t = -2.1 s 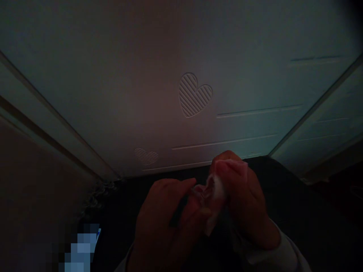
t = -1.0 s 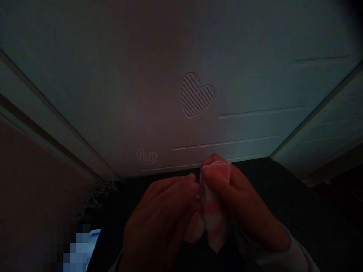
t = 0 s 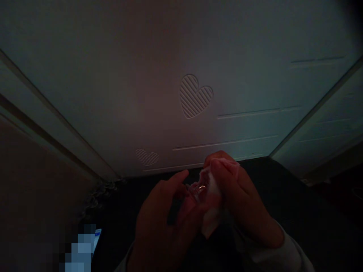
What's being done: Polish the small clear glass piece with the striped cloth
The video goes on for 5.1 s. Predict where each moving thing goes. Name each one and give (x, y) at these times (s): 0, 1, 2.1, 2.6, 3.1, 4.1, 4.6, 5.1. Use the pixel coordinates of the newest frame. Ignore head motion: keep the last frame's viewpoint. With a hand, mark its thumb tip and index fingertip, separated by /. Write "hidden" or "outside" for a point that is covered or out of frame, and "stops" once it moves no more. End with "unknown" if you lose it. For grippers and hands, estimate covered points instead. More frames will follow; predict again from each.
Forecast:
small clear stemmed glass: (201, 188) (203, 186) (204, 190) (209, 187) (210, 186) (199, 193) (193, 191) (190, 194)
pink and white striped cloth: (213, 196) (213, 201) (215, 218) (218, 213) (223, 190) (197, 221) (193, 206) (193, 211)
left hand: (193, 200)/(186, 175) (189, 197)/(198, 185) (195, 206)/(189, 189) (204, 210)/(200, 205) (201, 204)/(208, 192) (177, 197)/(183, 184) (187, 198)/(188, 185) (183, 198)/(185, 191)
right hand: (209, 161)/(206, 177) (203, 165)/(202, 177) (229, 159)/(206, 175) (240, 157)/(214, 163) (247, 164)/(210, 152) (173, 198)/(187, 202) (182, 188)/(187, 196) (175, 200)/(177, 201)

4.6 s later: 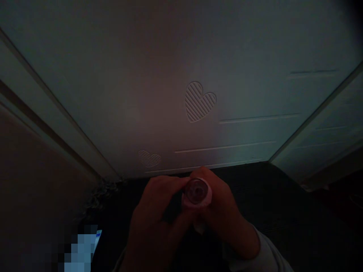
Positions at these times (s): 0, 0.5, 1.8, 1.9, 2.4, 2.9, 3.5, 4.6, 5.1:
small clear stemmed glass: (196, 192) (194, 195) (173, 181) (172, 180) (183, 185) (186, 191) (166, 184) (160, 177) (160, 181)
pink and white striped cloth: (196, 207) (196, 211) (188, 207) (184, 202) (184, 208) (179, 197) (193, 210) (169, 205) (187, 194)
left hand: (191, 199)/(192, 186) (187, 199)/(189, 192) (179, 187)/(173, 175) (180, 187)/(171, 174) (184, 190)/(180, 181) (189, 191)/(185, 190) (169, 186)/(168, 179) (151, 181)/(148, 169) (161, 186)/(162, 175)
right hand: (186, 189)/(191, 197) (179, 200)/(181, 201) (185, 185)/(178, 183) (183, 188)/(175, 178) (177, 191)/(169, 189) (178, 187)/(173, 186) (188, 188)/(177, 180) (174, 227)/(165, 200) (197, 176)/(189, 178)

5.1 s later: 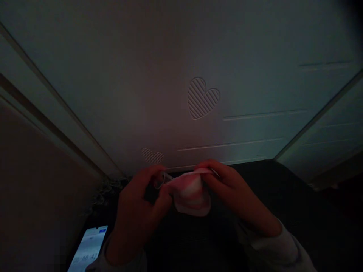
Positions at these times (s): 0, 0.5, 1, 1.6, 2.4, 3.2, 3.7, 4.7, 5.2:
small clear stemmed glass: (163, 178) (177, 189) (185, 192) (197, 198) (196, 198) (207, 203) (178, 183) (185, 187) (157, 184)
pink and white striped cloth: (191, 191) (211, 205) (198, 215) (204, 224) (200, 221) (184, 174) (194, 195) (199, 211) (195, 214)
left hand: (165, 184)/(165, 172) (175, 199)/(184, 182) (181, 197)/(190, 186) (192, 208)/(209, 198) (192, 205)/(203, 195) (201, 205)/(214, 187) (182, 187)/(170, 166) (188, 195)/(183, 171) (160, 184)/(141, 163)
right hand: (200, 174)/(192, 176) (197, 174)/(196, 171) (190, 201)/(185, 186) (188, 209)/(191, 217) (182, 207)/(184, 210) (181, 191)/(186, 195) (188, 186)/(180, 178) (197, 171)/(190, 171) (194, 162)/(184, 168)

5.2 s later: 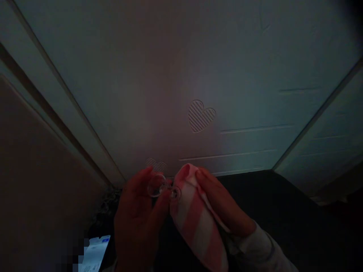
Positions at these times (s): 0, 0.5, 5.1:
small clear stemmed glass: (163, 187) (177, 230) (200, 250)
pink and white striped cloth: (196, 218) (195, 271) (208, 267)
left hand: (166, 188)/(152, 169) (183, 233)/(170, 205) (208, 253)/(202, 237)
right hand: (194, 170)/(185, 175) (200, 212)/(182, 218) unknown

